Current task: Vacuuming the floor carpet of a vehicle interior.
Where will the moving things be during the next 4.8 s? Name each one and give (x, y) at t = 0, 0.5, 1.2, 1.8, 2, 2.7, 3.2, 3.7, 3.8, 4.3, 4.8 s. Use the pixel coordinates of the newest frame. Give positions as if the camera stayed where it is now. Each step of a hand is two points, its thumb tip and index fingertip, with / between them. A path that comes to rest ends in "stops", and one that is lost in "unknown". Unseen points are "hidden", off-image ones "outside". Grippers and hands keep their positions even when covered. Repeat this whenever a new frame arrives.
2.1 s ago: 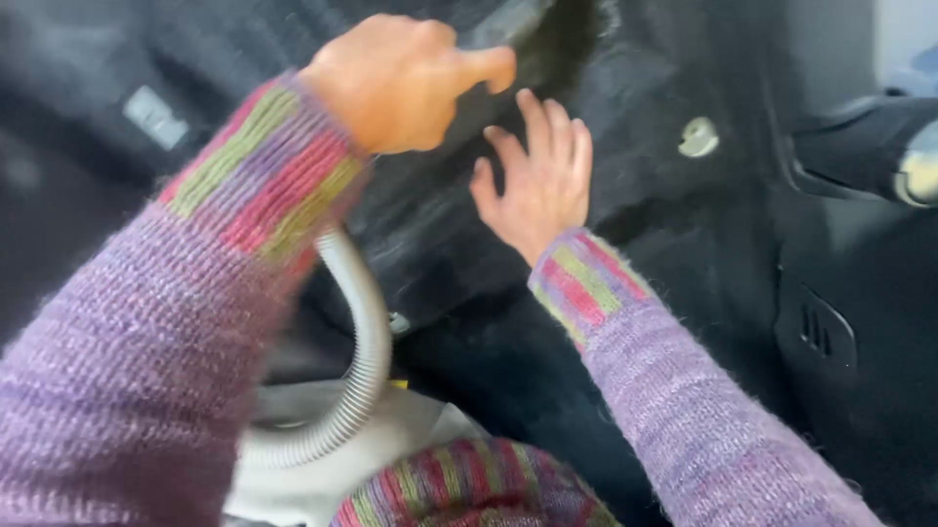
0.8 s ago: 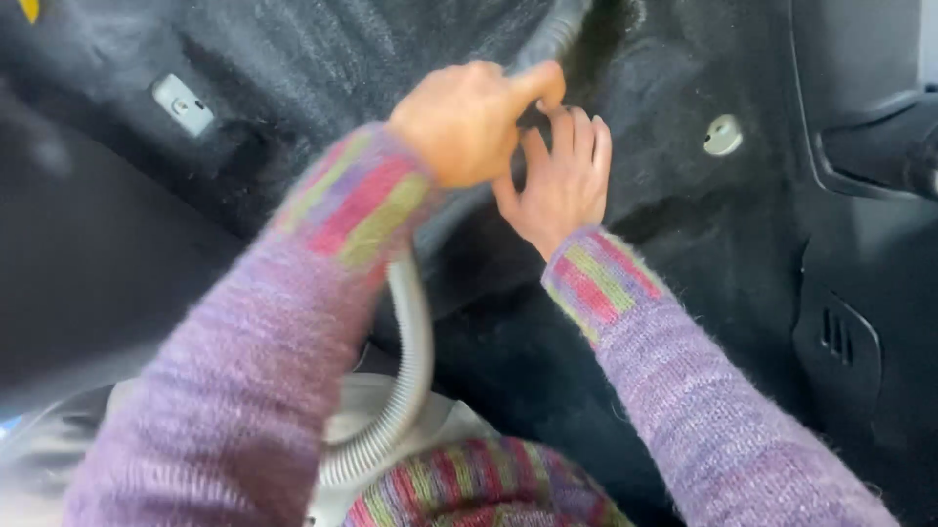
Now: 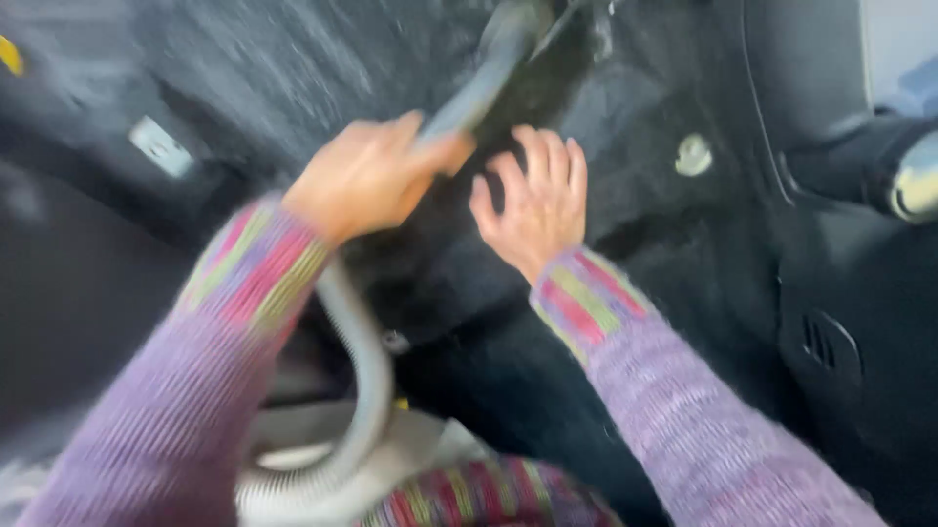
grey vacuum hose with round brush nozzle: (334, 278) (336, 242) (378, 282) (343, 304) (295, 250) (428, 233) (494, 273) (497, 290) (482, 223) (463, 139) (438, 157)
left hand: (442, 158)/(467, 138) (473, 140)/(501, 107) (458, 155)/(444, 85) (480, 65)/(504, 9) (438, 80)/(455, 12) (485, 128)/(498, 65) (513, 154)/(481, 86) (497, 143)/(474, 83) (481, 54)/outside outside (408, 10)/outside
right hand: (481, 175)/(498, 160) (481, 178)/(495, 162) (488, 173)/(499, 155) (488, 175)/(499, 157) (492, 173)/(503, 154) (496, 165)/(505, 148) (500, 160)/(510, 140) (509, 168)/(520, 143) (504, 174)/(515, 153) (504, 167)/(506, 152) (506, 170)/(500, 155)

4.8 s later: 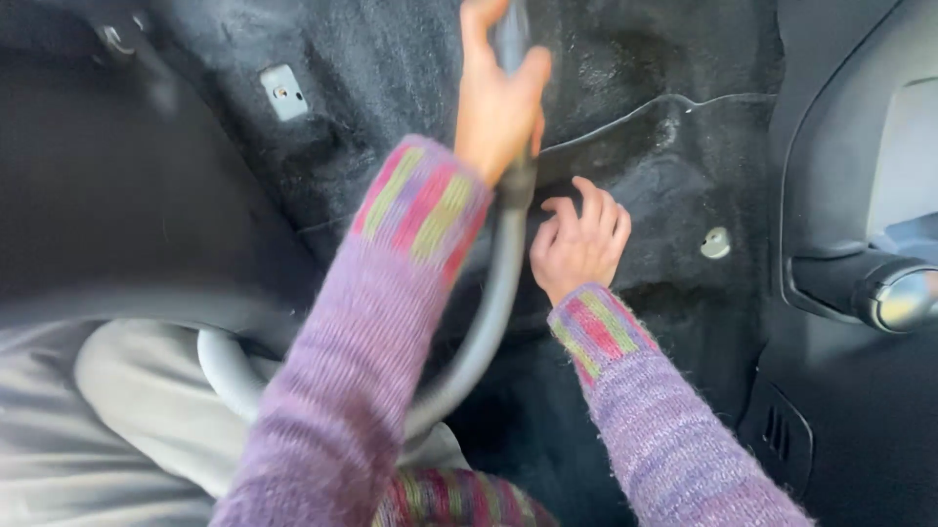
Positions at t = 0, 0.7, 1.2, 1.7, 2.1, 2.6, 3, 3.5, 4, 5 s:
grey vacuum hose with round brush nozzle: (516, 187) (499, 271) (464, 199) (458, 247) (431, 249) (426, 232) (338, 209) (328, 201) (302, 114) (337, 156)
left hand: (541, 71)/(507, 10) (508, 151)/(467, 75) (467, 107)/(437, 60) (441, 160)/(375, 94) (409, 164)/(341, 102) (396, 119)/(332, 60) (275, 64)/(208, 3) (255, 54)/(188, 6) outside (261, 15)/outside
right hand: (556, 215)/(554, 202) (557, 215)/(557, 203) (563, 216)/(562, 206) (563, 220)/(562, 207) (566, 221)/(563, 211) (572, 224)/(569, 214) (572, 216)/(567, 208) (574, 212)/(567, 204) (578, 219)/(573, 210) (570, 203)/(564, 193)

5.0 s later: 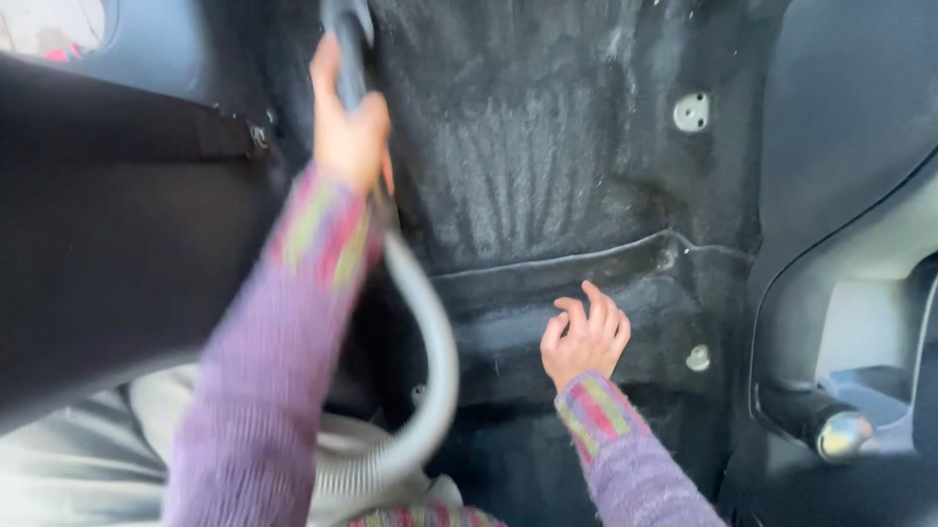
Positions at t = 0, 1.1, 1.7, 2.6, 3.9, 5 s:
grey vacuum hose with round brush nozzle: (388, 227) (393, 167) (416, 271) (428, 237) (435, 146) (474, 237)
left hand: (375, 122)/(332, 55) (401, 73)/(363, 12) (427, 145)/(400, 75) (444, 104)/(415, 36) (451, 40)/outside (356, 133)/(362, 87)
right hand: (561, 319)/(558, 309) (560, 329)/(558, 318) (558, 328)/(556, 319) (558, 322)/(555, 313) (552, 330)/(549, 319) (471, 114)/(492, 91)

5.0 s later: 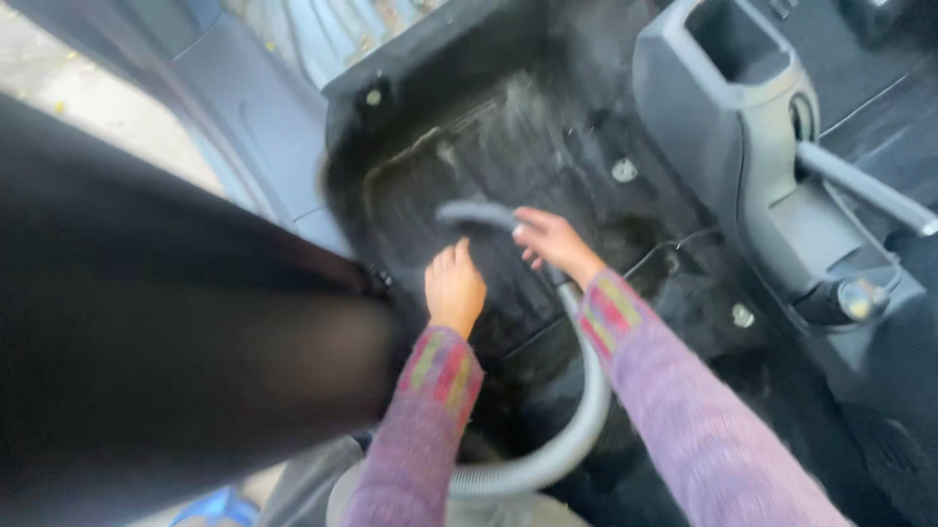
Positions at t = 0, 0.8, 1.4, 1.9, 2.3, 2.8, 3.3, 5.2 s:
grey vacuum hose with round brush nozzle: (564, 293) (552, 262) (555, 273) (542, 270) (536, 278) (508, 240) (517, 268) hidden
left hand: (474, 262)/(467, 237) (483, 262)/(473, 237) (486, 267)/(475, 240) (490, 266)/(478, 239) (491, 268)/(480, 243) (491, 273)/(478, 251) (488, 269)/(477, 245) (497, 269)/(485, 247)
right hand: (523, 223)/(524, 210) (496, 186)/(500, 162) (489, 203)/(494, 177) (495, 224)/(503, 200) (484, 212)/(493, 188) (461, 185)/(471, 162) (452, 193)/(460, 172) unknown

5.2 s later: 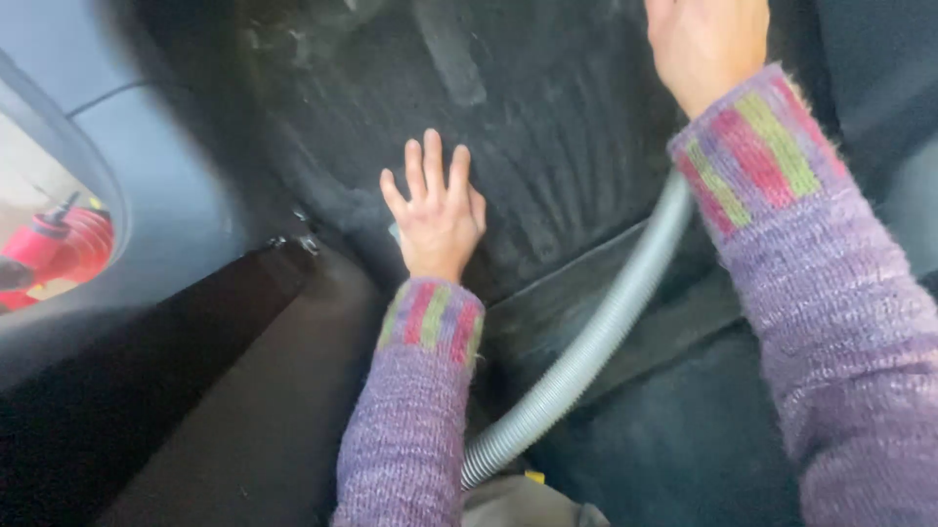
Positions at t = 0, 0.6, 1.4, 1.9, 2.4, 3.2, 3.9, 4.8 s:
grey vacuum hose with round brush nozzle: hidden (635, 255) (629, 242) (619, 249) (609, 255) (600, 216) (591, 179) hidden

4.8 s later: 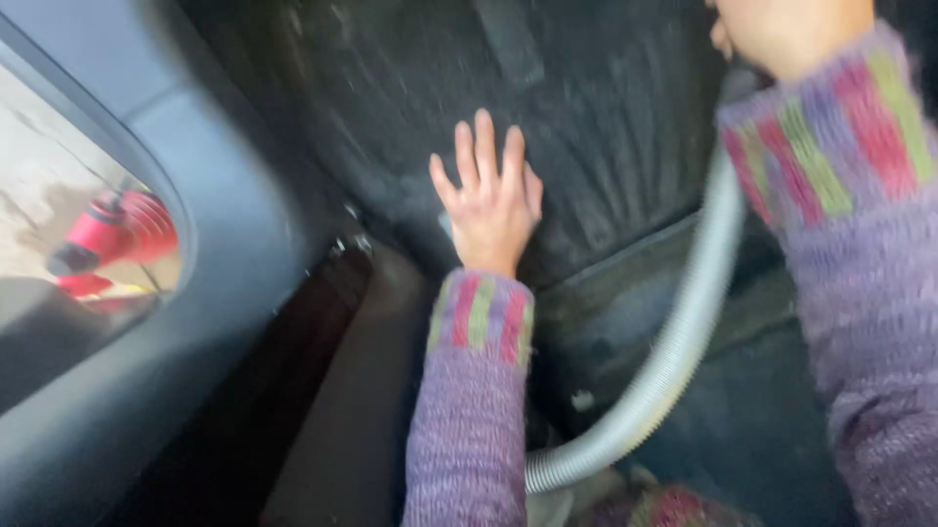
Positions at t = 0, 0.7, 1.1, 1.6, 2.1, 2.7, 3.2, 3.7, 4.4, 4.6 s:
grey vacuum hose with round brush nozzle: hidden (738, 205) (742, 162) (725, 188) (715, 219) (700, 262) (654, 186) (664, 210) (610, 192) (655, 259)
left hand: (521, 170)/(510, 133) (544, 164)/(527, 130) stops

